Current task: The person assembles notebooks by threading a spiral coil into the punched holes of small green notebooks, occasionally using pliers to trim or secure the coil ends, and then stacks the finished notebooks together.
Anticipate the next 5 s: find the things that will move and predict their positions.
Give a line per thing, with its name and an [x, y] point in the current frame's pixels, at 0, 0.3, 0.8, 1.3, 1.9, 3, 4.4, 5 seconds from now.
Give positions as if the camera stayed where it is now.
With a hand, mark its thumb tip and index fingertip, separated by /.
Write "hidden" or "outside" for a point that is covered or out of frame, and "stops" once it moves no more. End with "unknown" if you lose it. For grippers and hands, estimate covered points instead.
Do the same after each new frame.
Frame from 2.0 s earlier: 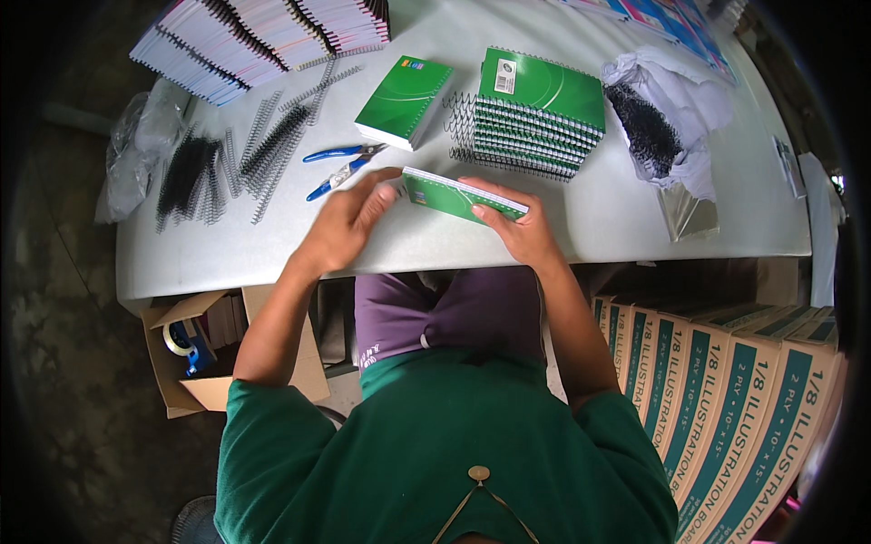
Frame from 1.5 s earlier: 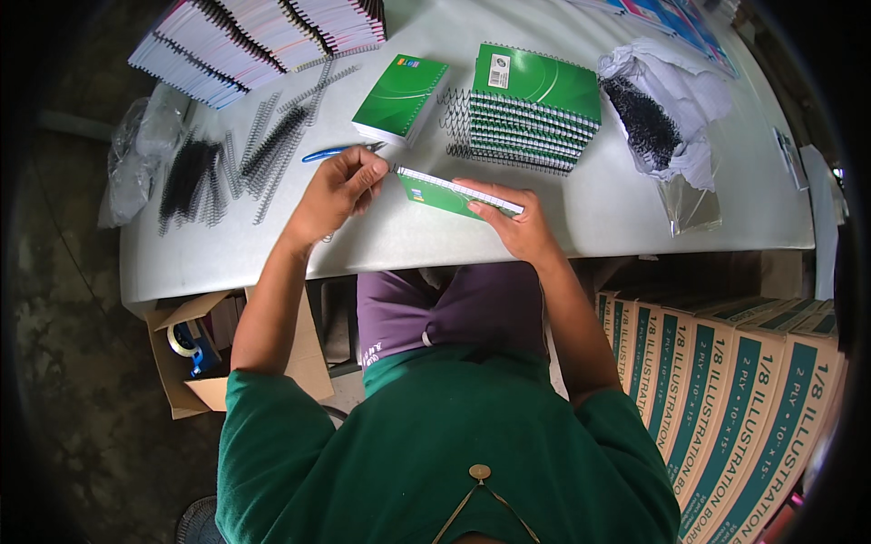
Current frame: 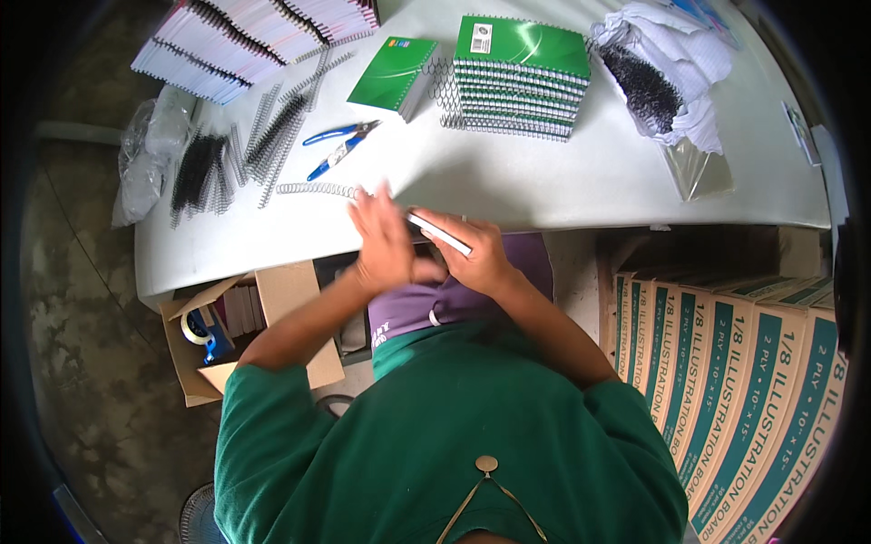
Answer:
small green notebook: [429, 231] [428, 230] [418, 208] [408, 217] [415, 222] [409, 206] [405, 204] outside
black spiral coil: [340, 192] [347, 188] [340, 191] [368, 190] hidden [391, 191] [385, 197] outside
left hand: [439, 275]/[366, 190] [439, 273]/[373, 191] [407, 195]/[357, 132] [430, 274]/[366, 188] [444, 259]/[360, 168] [442, 236]/[441, 184] [432, 213]/[438, 192] [517, 2]/outside
right hand: [433, 234]/[418, 209] [429, 236]/[418, 209] [423, 214]/[410, 192] [415, 227]/[400, 197] [411, 227]/[397, 198] [423, 214]/[416, 185] [421, 209]/[414, 189] [639, 46]/[643, 28]

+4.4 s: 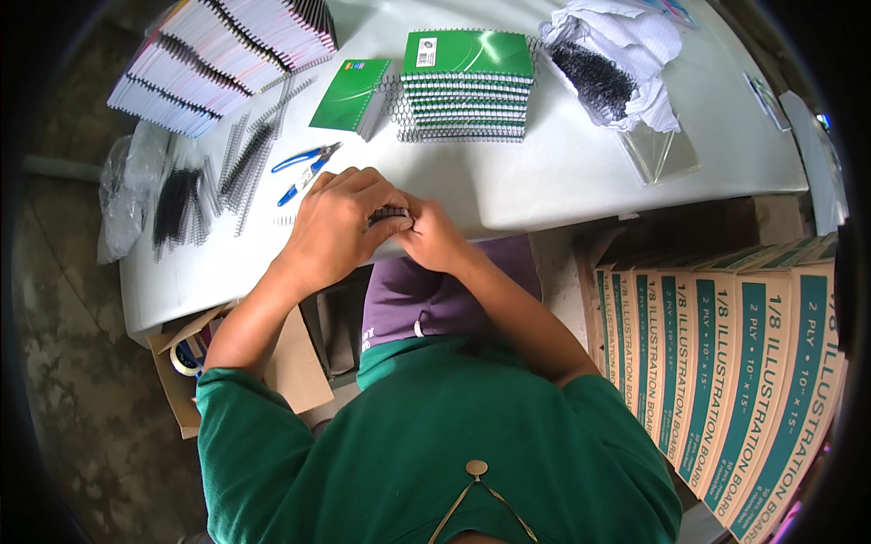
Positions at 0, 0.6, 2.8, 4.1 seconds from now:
small green notebook: [367, 222] outside [466, 47] [466, 47]
small green notebook: [350, 95] [350, 95] [350, 95] [418, 180]
black spiral coil: [346, 216] outside [473, 23] [473, 23]
left hand: [391, 226]/[395, 205] [444, 13]/outside [273, 121]/[270, 55] [338, 179]/[341, 193]
right hand: [383, 224]/[375, 206] [568, 33]/[576, 17] unknown

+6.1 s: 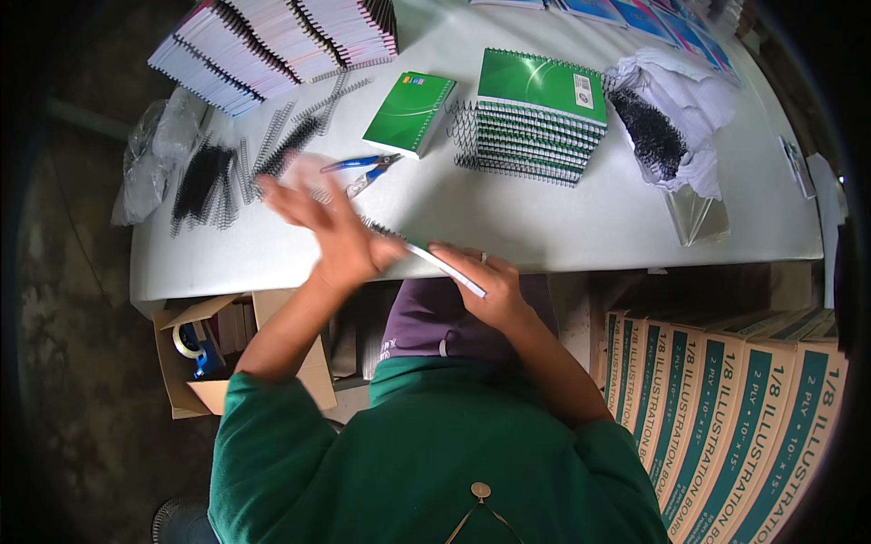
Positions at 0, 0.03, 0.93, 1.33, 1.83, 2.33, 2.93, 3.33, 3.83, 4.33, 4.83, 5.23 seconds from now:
small green notebook: [438, 265] [435, 267] [427, 263] [419, 240] [424, 236] [419, 237] [413, 240] [443, 241] [548, 80] [538, 82] stops
small green notebook: [410, 112] [410, 112] [410, 112] [410, 112] [410, 112] [410, 112] [410, 112] [410, 112] [410, 112] [410, 112] [396, 125] [407, 166]
black spiral coil: [351, 214] [349, 216] [373, 220] [388, 221] [389, 211] [398, 219] [395, 226] [422, 223] [536, 105] [528, 106] stops
left hand: [426, 278]/[383, 204] [424, 282]/[381, 210] [456, 323]/[437, 241] [458, 336]/[447, 258] [477, 239]/[442, 197] [440, 261]/[455, 224] [449, 256]/[459, 234] [469, 238]/[455, 218] [517, 115]/[514, 77] [436, 84]/[430, 63] [382, 165]/[401, 130] [401, 218]/[414, 173]
right hand: [454, 267]/[436, 247] [450, 268]/[431, 249] [426, 274]/[429, 218] [429, 257]/[451, 190] [429, 254]/[416, 232] [433, 255]/[423, 241] [428, 249]/[425, 240] [457, 236]/[459, 195] [605, 128]/[598, 96] [602, 121]/[628, 96] [511, 266]/[531, 225] [588, 291]/[598, 277]

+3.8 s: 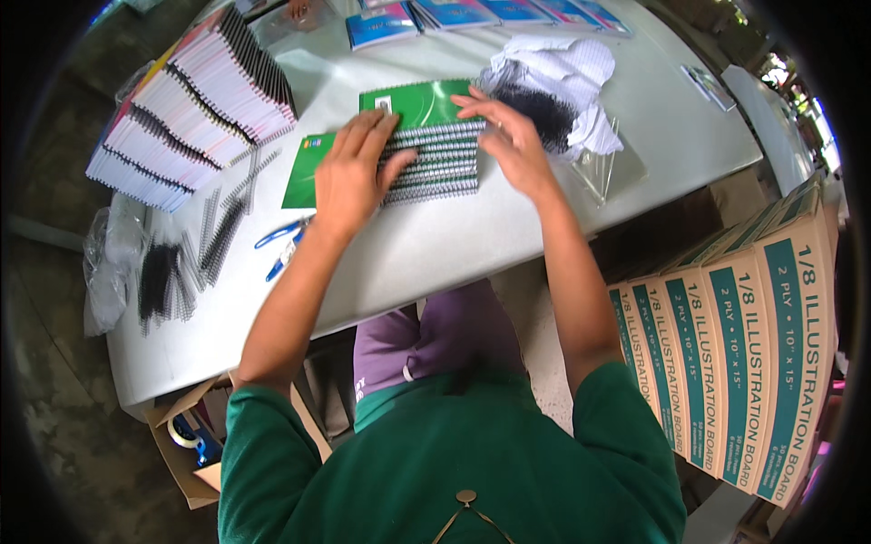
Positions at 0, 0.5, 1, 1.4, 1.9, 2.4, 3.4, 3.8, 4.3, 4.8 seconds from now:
small green notebook: [308, 170] [308, 170] [306, 187] [322, 221] [402, 251] [388, 252] [394, 251] [382, 269] [376, 293] [376, 308]
black spiral coil: hidden hidden hidden hidden hidden hidden [300, 245] [299, 248] [294, 268] [299, 291]
left hand: [398, 147]/[385, 115] [327, 142]/[318, 123] [304, 226]/[312, 190] [332, 269]/[330, 226] [259, 225]/[241, 205] [232, 213]/[225, 208] [330, 242]/[324, 241] [372, 287]/[331, 226] [365, 320]/[294, 264] [366, 325]/[292, 272]
right hand: [480, 129]/[465, 103] [474, 125]/[495, 91] [440, 282]/[447, 239] [526, 280]/[534, 264] [425, 262]/[415, 223] [408, 257]/[391, 237] [409, 256]/[394, 237] [399, 276]/[385, 255] [402, 297]/[369, 279] [393, 306]/[365, 291]

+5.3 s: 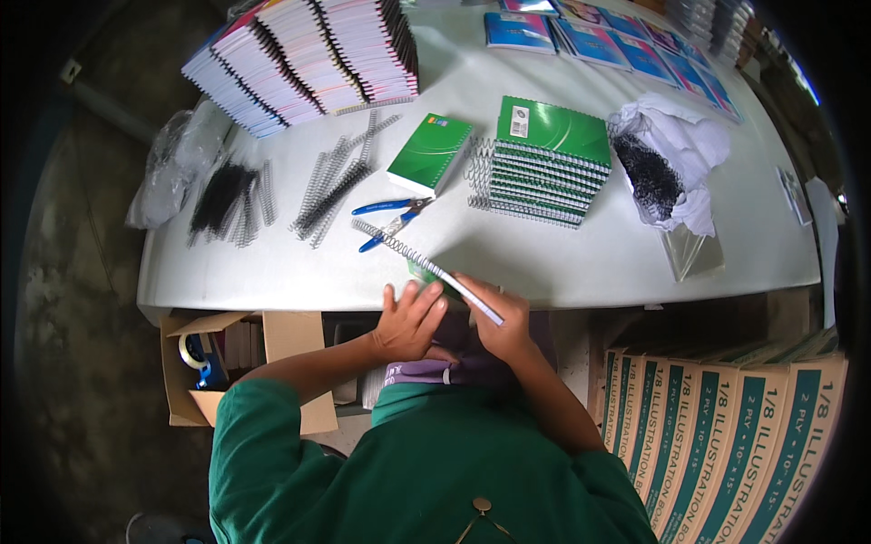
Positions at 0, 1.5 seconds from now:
black spiral coil: [404, 250] [435, 257]
left hand: [450, 337]/[421, 273] [475, 301]/[494, 274]
right hand: [470, 302]/[455, 277] [459, 286]/[484, 227]

